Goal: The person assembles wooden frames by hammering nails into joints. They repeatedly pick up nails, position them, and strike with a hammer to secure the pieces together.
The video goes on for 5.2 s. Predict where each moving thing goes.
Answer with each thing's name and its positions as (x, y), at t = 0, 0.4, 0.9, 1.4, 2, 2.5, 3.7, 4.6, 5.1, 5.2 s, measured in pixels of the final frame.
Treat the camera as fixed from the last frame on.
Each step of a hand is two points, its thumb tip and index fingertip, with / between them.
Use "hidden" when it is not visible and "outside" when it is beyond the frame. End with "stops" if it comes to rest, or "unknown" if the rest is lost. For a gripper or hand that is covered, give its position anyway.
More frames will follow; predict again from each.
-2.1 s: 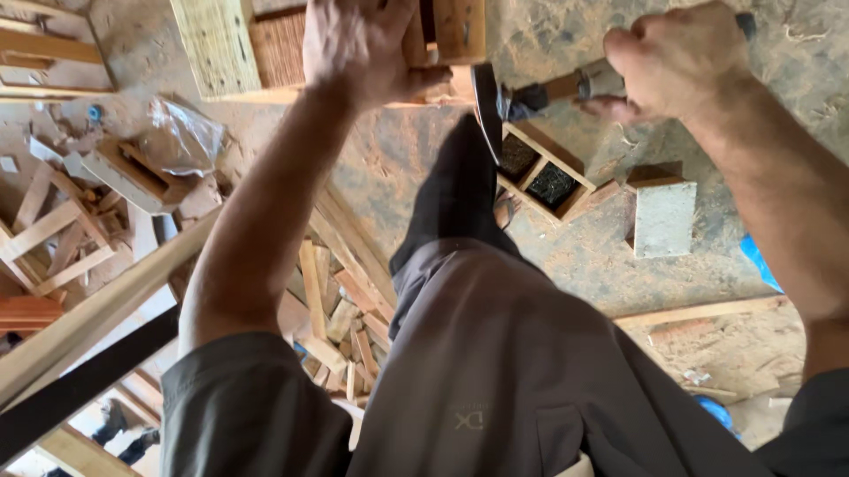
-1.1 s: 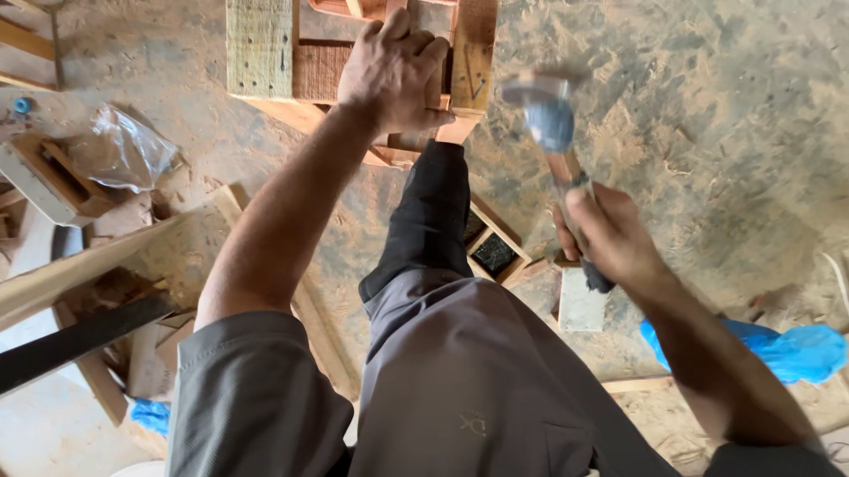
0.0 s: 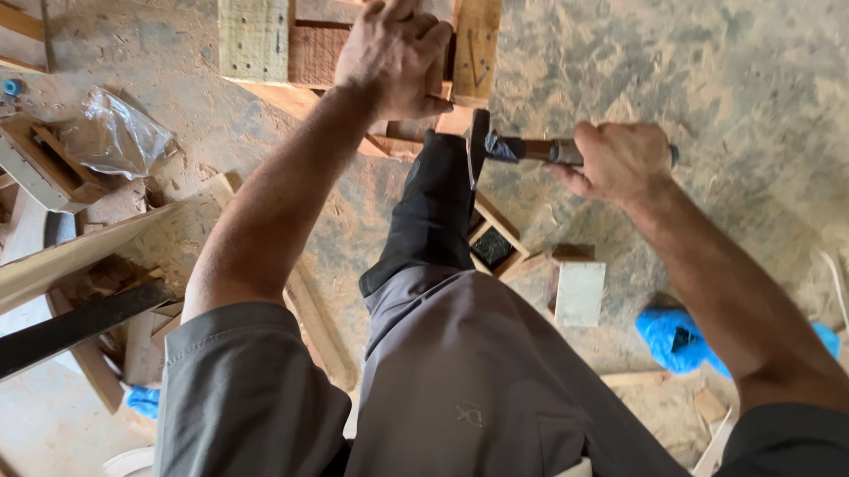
hammer with blue-taped neck: (533, 150) (535, 146) (586, 138) (801, 204) (565, 137) (556, 138) (545, 129) (512, 194) (500, 219) (498, 224)
tapered wooden frame: (356, 66) (357, 66) (360, 61) (365, 68) (366, 66) (366, 61) (380, 42) (384, 20) stops
left hand: (445, 105)/(447, 28) (447, 101)/(450, 26) (438, 95)/(452, 28) (433, 81)/(452, 26) (438, 73)/(443, 35) (438, 65)/(447, 39) (439, 80)/(453, 25) (400, 222)/(401, 210) (375, 226)/(380, 210) (359, 211)/(360, 190)
right hand: (548, 168)/(595, 155) (546, 168)/(595, 158) (606, 174)/(582, 209) (827, 137)/(704, 206) (615, 144)/(596, 202) (589, 154)/(581, 185) (580, 146)/(569, 178) unknown

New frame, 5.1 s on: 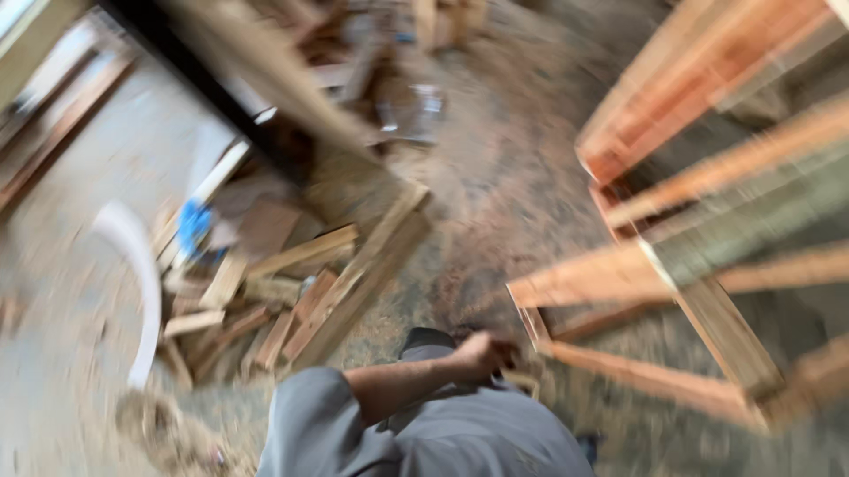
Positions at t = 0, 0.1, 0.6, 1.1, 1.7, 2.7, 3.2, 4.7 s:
hammer with blue-taped neck: outside (579, 476) outside outside outside outside outside outside
left hand: (506, 360)/(520, 356) (520, 343)/(536, 334) (718, 346)/(724, 346) (740, 393)/(735, 391) (746, 404)/(739, 402) (739, 423)/(733, 415) (763, 372)/(780, 376) (758, 383)/(774, 379)

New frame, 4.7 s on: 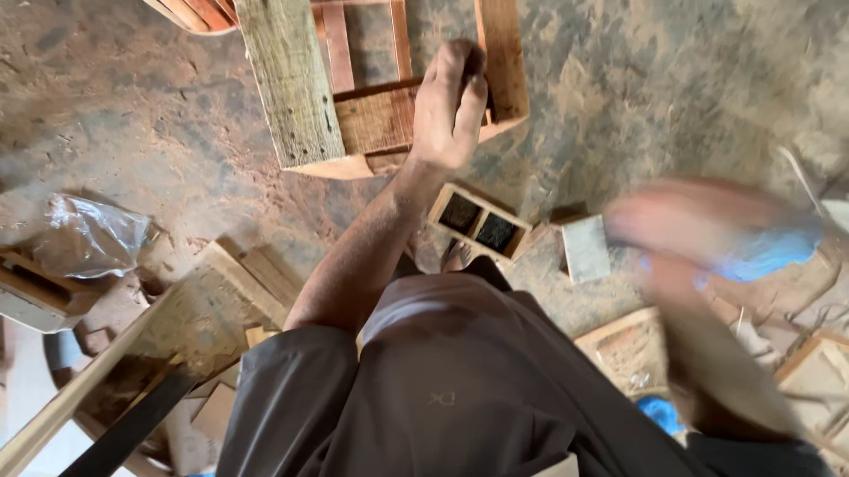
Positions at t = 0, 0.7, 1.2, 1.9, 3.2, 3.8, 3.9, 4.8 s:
hammer with blue-taped neck: (723, 238) (620, 167) (570, 274) (484, 325) (479, 334) (476, 330) (475, 330) (495, 303)
tapered wooden frame: (382, 82) (380, 85) (178, 125) stops
left hand: (470, 84)/(471, 60) (463, 80)/(464, 60) (462, 254)/(459, 244) unknown
right hand: (618, 198)/(599, 220) (584, 182)/(561, 207) (564, 275)/(558, 281) (480, 324)/(475, 334) (473, 335)/(468, 344) (469, 331)/(465, 341) (467, 331)/(464, 341) (485, 293)/(483, 302)

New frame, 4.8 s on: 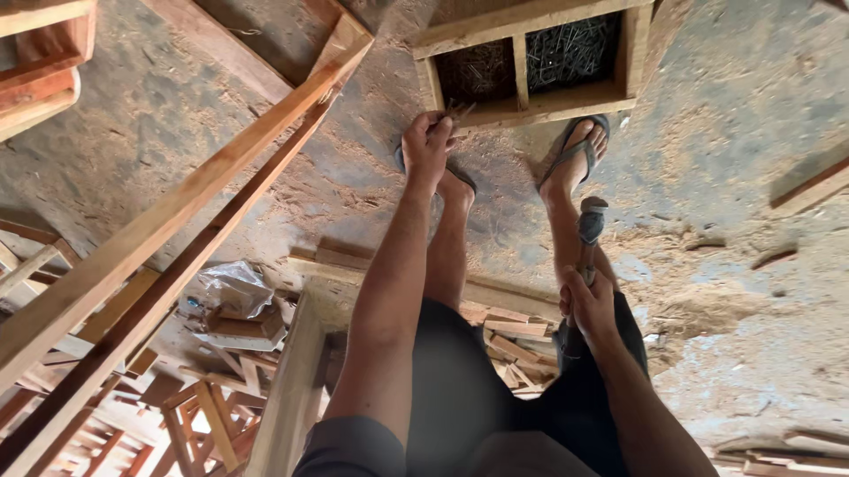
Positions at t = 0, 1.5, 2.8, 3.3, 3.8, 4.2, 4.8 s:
hammer with blue-taped neck: (588, 257) outside (196, 455) outside outside outside outside
tapered wooden frame: (179, 199) (179, 199) outside outside outside outside outside
handful of nails: (455, 114) outside outside outside outside outside hidden
left hand: (459, 94)/(462, 89) outside outside outside outside outside unknown
right hand: (559, 247)/(561, 263) outside (179, 466)/(169, 451) outside outside outside outside

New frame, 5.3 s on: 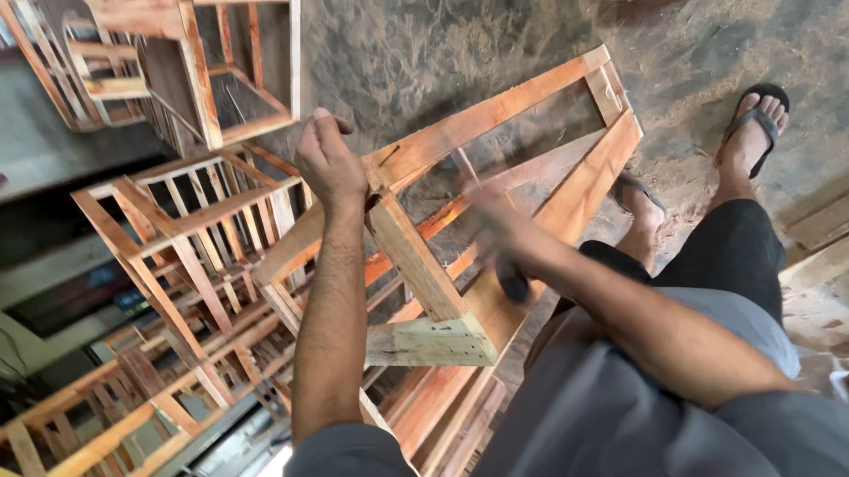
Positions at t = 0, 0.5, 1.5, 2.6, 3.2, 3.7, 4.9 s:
hammer with blue-taped neck: (488, 225) (462, 179) (558, 244) (509, 211) (556, 203) (460, 197) (597, 189)
tapered wooden frame: (438, 232) (435, 239) (447, 218) (435, 211) (427, 222) (418, 229) (374, 271)
left hand: (314, 110)/(343, 128) (310, 103)/(336, 122) (309, 136)/(336, 155) (303, 145)/(333, 160) (307, 133)/(334, 149) (303, 132)/(333, 147) (336, 231)/(340, 217)
right hand: (511, 154)/(488, 214) (488, 179)/(475, 222) (476, 196)/(487, 212) (468, 203)/(474, 218) (465, 211)/(494, 220) (476, 199)/(496, 217) (605, 205)/(604, 235)

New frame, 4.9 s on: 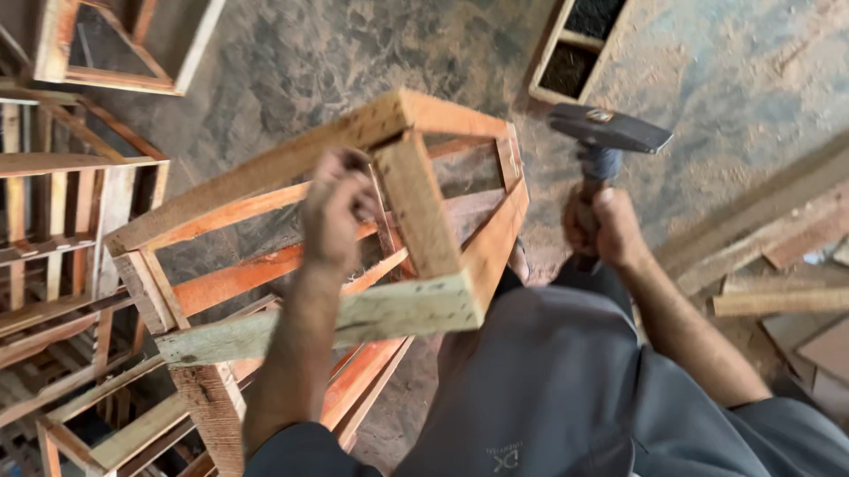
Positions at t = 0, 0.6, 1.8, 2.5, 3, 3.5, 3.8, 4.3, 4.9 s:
hammer with blue-taped neck: (594, 186) (629, 359) (606, 345) (526, 281) (582, 270) (551, 274) (552, 282) (498, 286) (543, 341)
tapered wooden frame: (358, 232) (358, 232) (407, 225) (407, 218) (364, 267) (358, 251) (390, 240) (396, 240) (388, 241)
handful of nails: (361, 192) (506, 350) (432, 237) (435, 253) hidden hidden hidden hidden hidden
left hand: (361, 164)/(368, 153) (503, 323)/(526, 323) (449, 241)/(440, 230) (449, 253)/(444, 248) (474, 245)/(470, 234) (430, 213)/(415, 194) (419, 231)/(405, 207) (425, 226)/(412, 202) (413, 230)/(402, 204)
right hand: (607, 194)/(584, 228) (641, 360)/(605, 372) (607, 371)/(612, 361) (539, 284)/(522, 314) (588, 269)/(552, 295) (562, 281)/(536, 303) (553, 292)/(523, 313) (553, 285)/(525, 296) (581, 284)/(549, 291)

